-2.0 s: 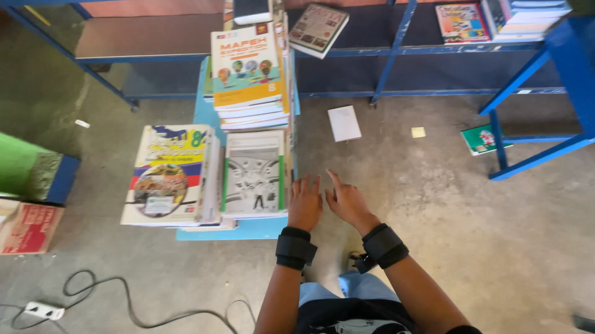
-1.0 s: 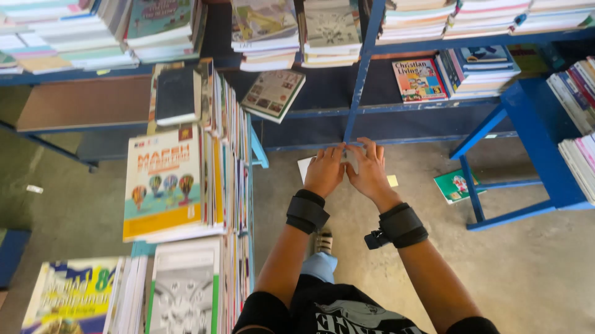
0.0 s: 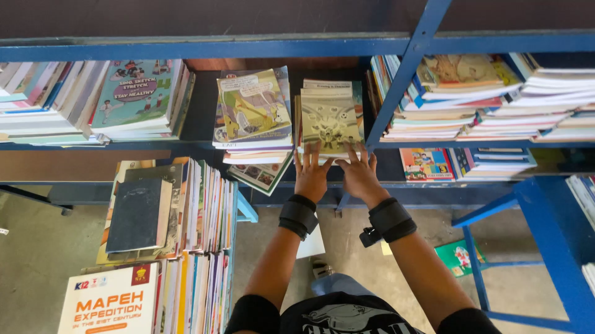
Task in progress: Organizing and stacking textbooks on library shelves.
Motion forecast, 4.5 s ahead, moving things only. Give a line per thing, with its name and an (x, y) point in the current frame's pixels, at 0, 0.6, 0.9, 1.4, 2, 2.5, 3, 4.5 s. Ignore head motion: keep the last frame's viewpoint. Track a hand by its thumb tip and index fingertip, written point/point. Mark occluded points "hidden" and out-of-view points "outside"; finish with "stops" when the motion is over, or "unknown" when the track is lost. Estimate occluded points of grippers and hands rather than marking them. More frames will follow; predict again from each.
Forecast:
pale yellow-gray illustrated booklet: (329, 125) (331, 124) (334, 113) (333, 123) (333, 142) (333, 168) (330, 219) outside
left hand: (321, 173)/(332, 158) (315, 150)/(315, 143) (321, 146)/(322, 131) (313, 161)/(317, 142) (312, 169)/(306, 156) (306, 206)/(306, 187) (299, 287)/(300, 267) outside
right hand: (348, 179)/(337, 163) (354, 151)/(353, 142) (340, 149)/(344, 130) (347, 156)/(338, 139) (346, 174)/(345, 166) (366, 210)/(355, 192) (357, 280)/(352, 270) outside

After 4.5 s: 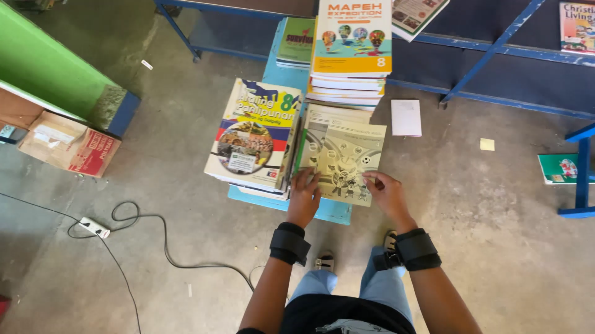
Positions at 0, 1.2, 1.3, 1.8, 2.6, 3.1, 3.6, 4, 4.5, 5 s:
pale yellow-gray illustrated booklet: (343, 161) (334, 152) (332, 152) (330, 157) (322, 153) stops
gray Growing in Character 3 booklet: outside outside outside outside outside outside outside outside (518, 9) (514, 52)
left hand: (318, 190)/(319, 174) (310, 188)/(303, 168) (309, 188)/(303, 168) (325, 185)/(320, 167) (511, 143)/(516, 119) (521, 71)/(526, 47) outside outside (520, 17)/(520, 14) (507, 75)/(508, 72)
right hand: (364, 181)/(365, 174) (333, 191)/(342, 163) (334, 192)/(341, 161) (394, 192)/(400, 166) (536, 140)/(542, 113) (546, 63)/(546, 40) outside outside (561, 21)/(563, 22) (563, 72)/(560, 77)

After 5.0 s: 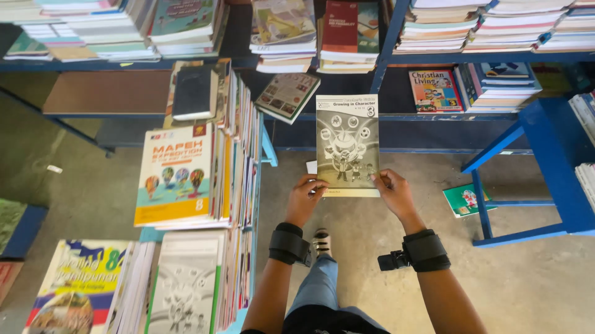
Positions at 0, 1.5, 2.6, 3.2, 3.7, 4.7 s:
gray Growing in Character 3 booklet: (348, 146) (209, 299) (195, 286) (200, 278) (191, 275) (191, 275)
left hand: (325, 189)/(326, 185) outside outside/(161, 331) outside/(167, 328) (264, 320)/(264, 297) (363, 168)/(367, 148)
right hand: (372, 177)/(375, 178) (235, 325)/(241, 321) (203, 333)/(210, 310) (214, 325)/(219, 300) (267, 313)/(266, 285) (363, 159)/(356, 140)

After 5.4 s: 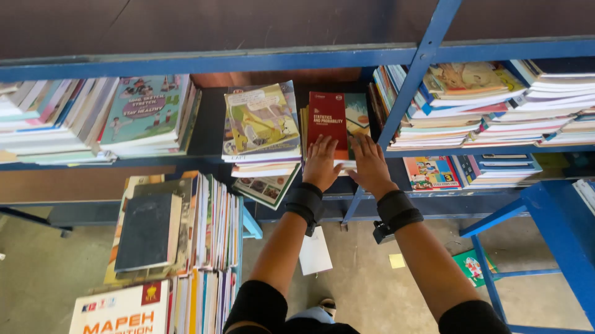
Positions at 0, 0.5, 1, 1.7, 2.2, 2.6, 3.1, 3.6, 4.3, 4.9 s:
red and green Statistics and Probability textbook: (339, 125) (338, 127) (348, 159) (387, 279) outside outside outside outside outside outside
left hand: (342, 164)/(335, 139) (335, 168)/(326, 142) (334, 201)/(337, 176) (365, 317)/(343, 280) outside outside outside outside outside outside
right hand: (349, 171)/(352, 136) (350, 169)/(348, 150) (373, 175)/(375, 177) (416, 300)/(423, 283) outside outside outside outside outside outside

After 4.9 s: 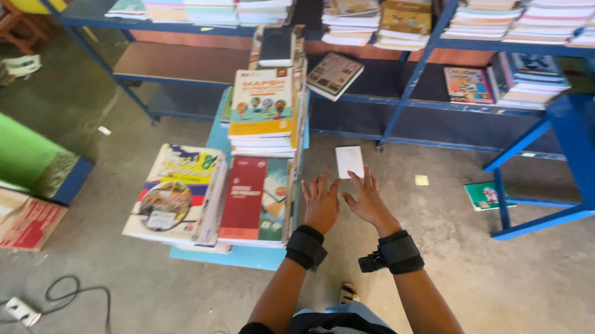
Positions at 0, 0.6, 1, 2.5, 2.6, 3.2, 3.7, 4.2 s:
mustard yellow Hinirang textbook: (406, 17) (406, 17) (406, 17) (397, 42) (397, 42) (410, 65) (410, 108) (361, 154)
left hand: (336, 200)/(337, 180) (399, 144)/(406, 129) (406, 98)/(410, 83) (384, 38)/(374, 35) (386, 39)/(373, 35) (395, 74)/(386, 72) (395, 129)/(381, 121) (339, 182)/(325, 168)
right hand: (343, 195)/(348, 172) (408, 150)/(413, 128) (411, 101)/(414, 82) (417, 44)/(417, 51) (417, 43)/(417, 50) (432, 72)/(431, 73) (436, 124)/(433, 129) (381, 181)/(386, 172)

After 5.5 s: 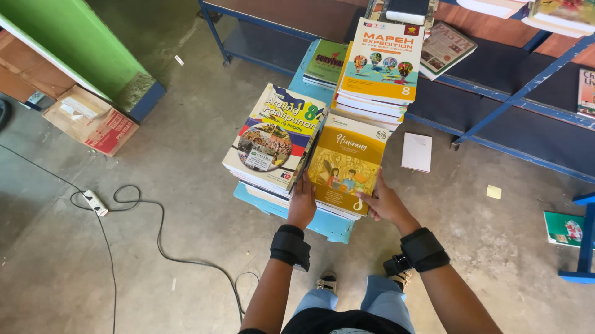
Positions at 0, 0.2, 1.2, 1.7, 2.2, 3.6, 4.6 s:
mustard yellow Hinirang textbook: (346, 164) (345, 163) (357, 152) (357, 152) hidden hidden hidden
yellow, red and green Gintong Biyaya textbook: (567, 8) (567, 8) (567, 8) (567, 8) (567, 8) outside (543, 7)
left hand: (314, 187)/(304, 169) (312, 187)/(303, 169) (472, 170)/(479, 155) (527, 127)/(540, 112) (522, 62)/(531, 49) (519, 15)/(517, 0) (543, 6)/outside
right hand: (358, 193)/(384, 165) (357, 193)/(383, 165) (483, 169)/(478, 146) (573, 135)/(566, 118) (550, 77)/(551, 63) (579, 5)/outside (581, 21)/(573, 23)

